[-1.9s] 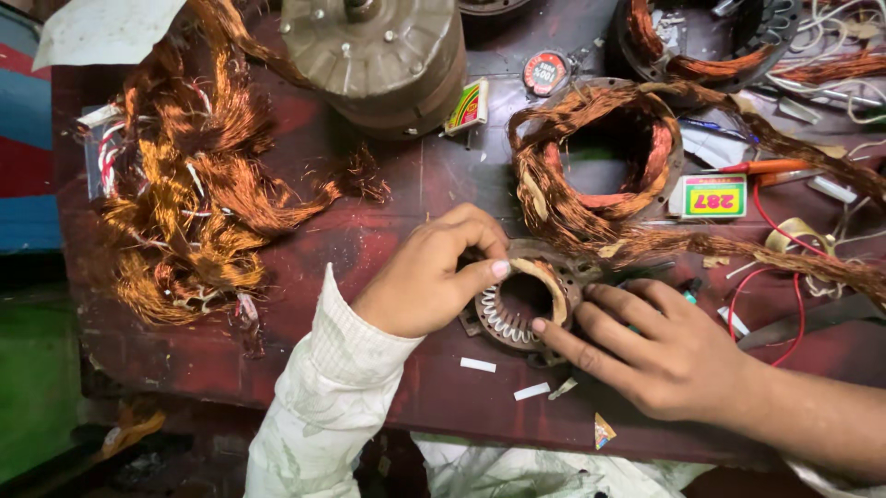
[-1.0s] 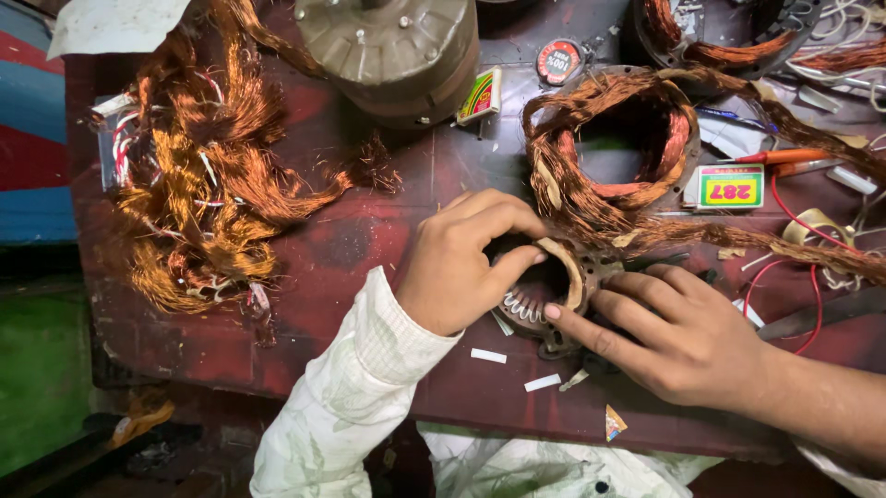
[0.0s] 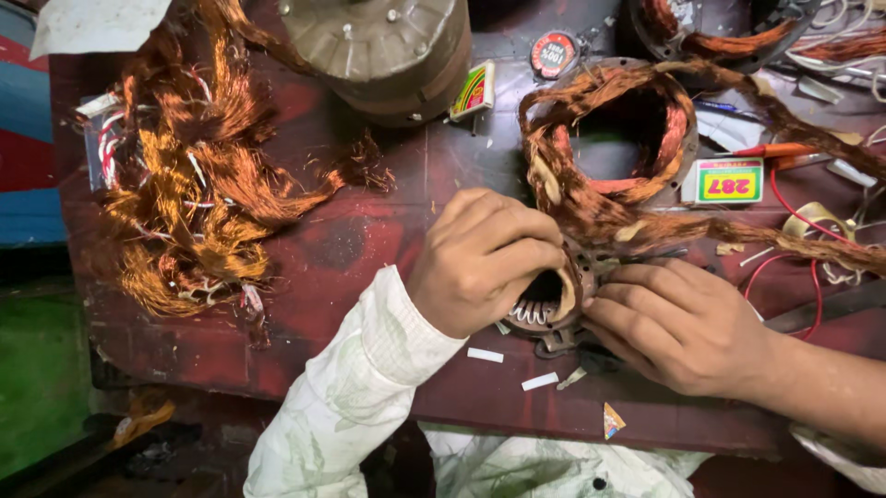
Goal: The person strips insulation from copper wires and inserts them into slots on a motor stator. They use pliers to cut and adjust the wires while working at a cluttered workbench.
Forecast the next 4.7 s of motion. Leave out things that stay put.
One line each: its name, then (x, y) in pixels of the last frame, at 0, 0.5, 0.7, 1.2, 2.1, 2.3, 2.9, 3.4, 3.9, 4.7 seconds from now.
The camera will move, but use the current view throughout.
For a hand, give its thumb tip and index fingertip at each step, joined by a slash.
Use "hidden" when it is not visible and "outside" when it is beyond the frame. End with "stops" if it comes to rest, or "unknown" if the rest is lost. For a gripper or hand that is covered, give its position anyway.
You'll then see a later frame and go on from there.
left hand: (543, 261)/(554, 255) (543, 270)/(544, 267) (540, 274)/(550, 270) (525, 281)/(518, 280) (546, 308)/(542, 302) (544, 309)/(543, 304) (535, 307)/(541, 303) (536, 316)/(544, 303) (532, 321)/(537, 305) (534, 314)/(532, 305)
right hand: (591, 316)/(591, 292) (594, 318)/(580, 261) (595, 320)/(578, 267) (593, 314)/(573, 268) stops

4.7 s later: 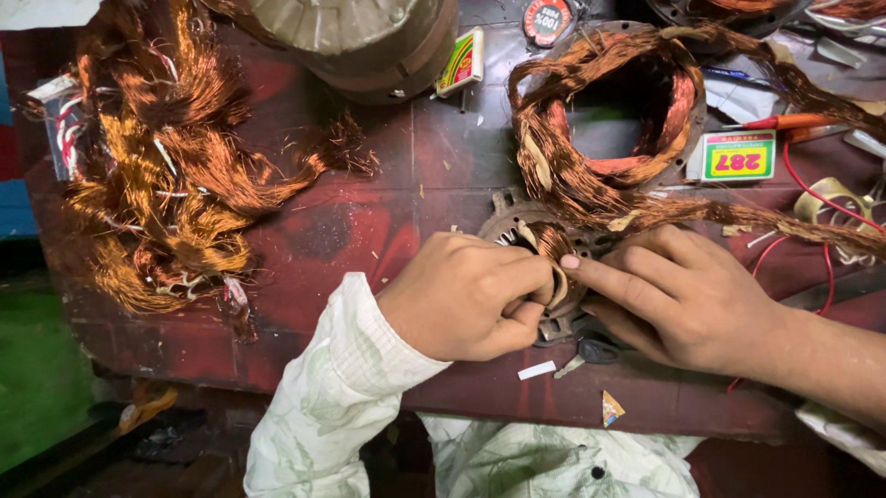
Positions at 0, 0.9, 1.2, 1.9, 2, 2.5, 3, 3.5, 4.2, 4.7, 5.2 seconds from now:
small round motor stator with white slot liners: (543, 270) (541, 268) (544, 268) (536, 273) (539, 271) (541, 272) (537, 301) (533, 304) (552, 306) (540, 301) (548, 301)
left hand: (533, 306)/(530, 296) (530, 302)/(532, 295) (536, 297)/(534, 289) (557, 246)/(529, 197) (558, 248)/(511, 190) (533, 183)/(509, 160) (493, 182)/(502, 200) (456, 180)/(483, 211) (529, 235)/(544, 228) (526, 223)/(553, 220) (556, 233)/(570, 225)
right hand: (599, 307)/(571, 255) (598, 306)/(569, 254) (600, 308)/(572, 253) (611, 313)/(564, 279) (591, 304)/(569, 275) (596, 305)/(571, 282) (607, 310)/(598, 293) (610, 312)/(592, 298) (632, 310)/(598, 276) (607, 294)/(581, 268) (618, 280)/(597, 269)

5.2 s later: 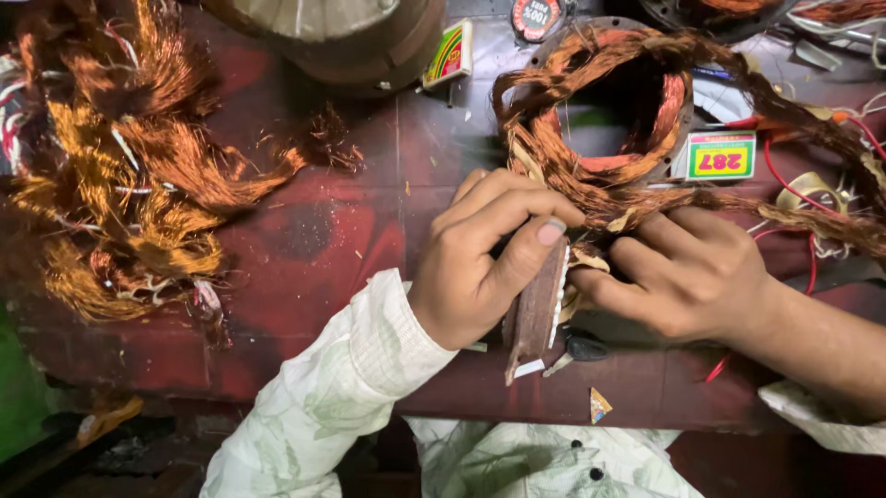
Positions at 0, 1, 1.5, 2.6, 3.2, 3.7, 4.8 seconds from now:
small round motor stator with white slot liners: (540, 297) (537, 296) (539, 302) (535, 301) (524, 296) (523, 296) (502, 270)
left hand: (551, 228)/(563, 219) (552, 222)/(560, 217) (552, 230)/(563, 221) (555, 227)/(558, 217) (552, 243)/(509, 146) (541, 234)/(510, 158) (510, 298)/(452, 223)
right hand: (606, 275)/(586, 265) (600, 291)/(587, 275) (587, 338)/(603, 303) (585, 329)/(577, 297) (599, 309)/(569, 289) (600, 311)/(570, 291) (581, 326)/(604, 279)

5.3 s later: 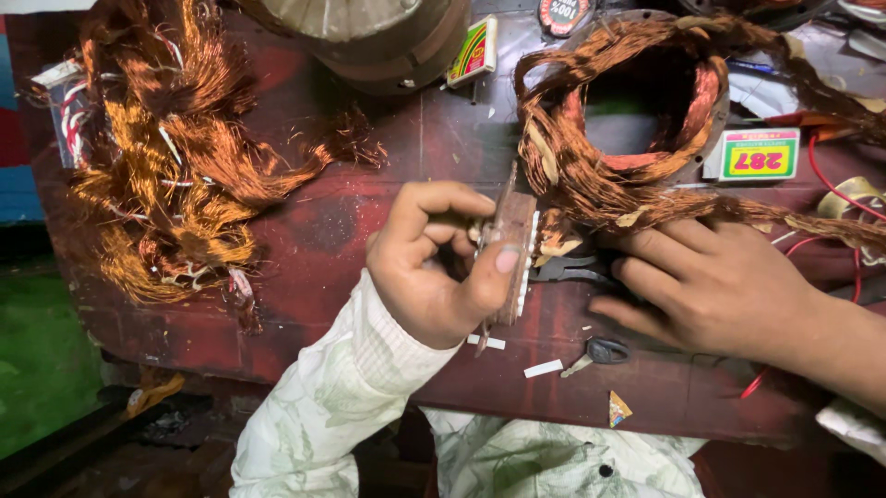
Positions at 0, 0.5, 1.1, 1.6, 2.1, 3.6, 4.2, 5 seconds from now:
green-handled cutting pliers: (598, 273) (594, 264) (593, 260) (592, 258) (599, 257) (814, 330) (622, 273) (610, 269)
left hand: (508, 251)/(473, 203) (510, 231)/(478, 190) (517, 229)/(487, 187) (487, 214)/(466, 183) (516, 235)/(481, 192) (504, 226)/(472, 192) (502, 222)/(472, 192) (503, 236)/(477, 200)
right hand: (606, 306)/(641, 274) (589, 312)/(580, 275) (572, 305)/(551, 252) (621, 305)/(551, 259) (614, 306)/(562, 257) (802, 357)/(797, 324) (677, 298)/(655, 260) (660, 297)/(647, 256)

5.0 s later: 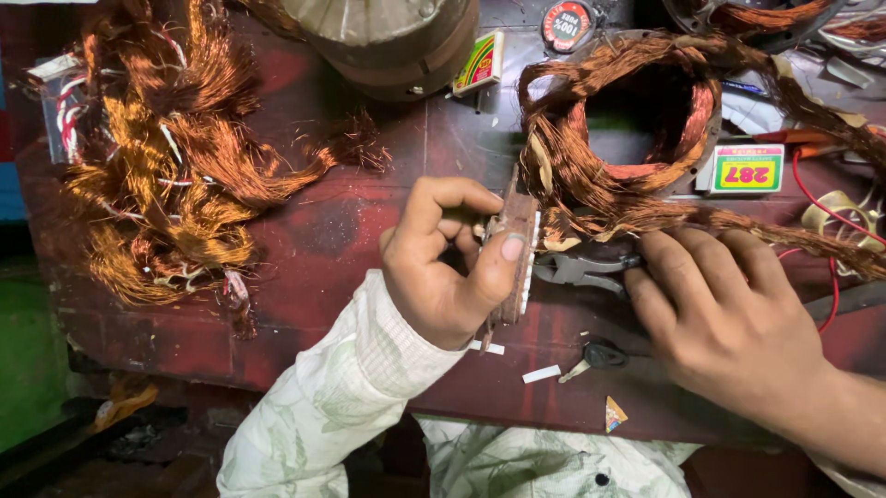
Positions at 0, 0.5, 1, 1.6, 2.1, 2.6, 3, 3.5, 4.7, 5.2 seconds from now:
green-handled cutting pliers: (609, 274) (610, 276) (604, 275) (611, 289) (624, 292) (615, 301) (621, 298) (609, 288) (636, 304) (637, 333)
left hand: (510, 240)/(484, 203) (502, 228)/(476, 195) (503, 229)/(474, 196) (518, 250)/(487, 205) (502, 227)/(483, 193) (522, 248)/(476, 200) (528, 255)/(471, 189) (518, 239)/(469, 180) (526, 259)/(450, 155) (513, 244)/(451, 150)
right hand: (657, 302)/(644, 262) (659, 324)/(634, 275) (643, 315)/(625, 263) (655, 333)/(629, 282) (674, 340)/(624, 301) (656, 344)/(627, 287) (671, 339)/(633, 291) (657, 334)/(624, 284) (670, 355)/(622, 322) (740, 359)/(654, 306)

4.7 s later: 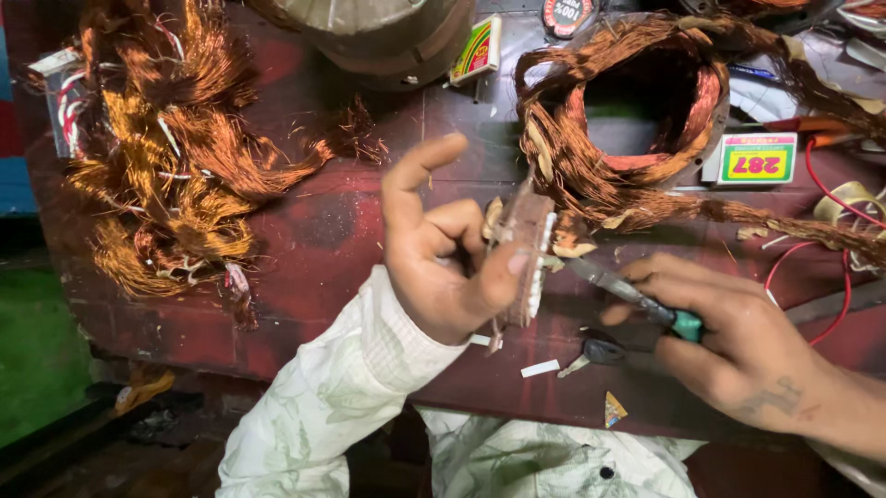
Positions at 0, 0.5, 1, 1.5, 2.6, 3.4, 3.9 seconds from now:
green-handled cutting pliers: (637, 297) (638, 327) (605, 304) (587, 294) (600, 295) (592, 287) (589, 285)
left hand: (519, 251)/(443, 146) (505, 236)/(444, 141) (513, 239)/(458, 148) (519, 235)/(483, 178) (528, 259)/(467, 171) (533, 250)/(501, 196) (516, 221)/(478, 158)
right hand: (671, 350)/(622, 315) (744, 354)/(655, 300) (668, 345)/(632, 293) (613, 324)/(605, 285) (620, 306)/(570, 268) (610, 283)/(576, 251) (622, 281)/(565, 244)

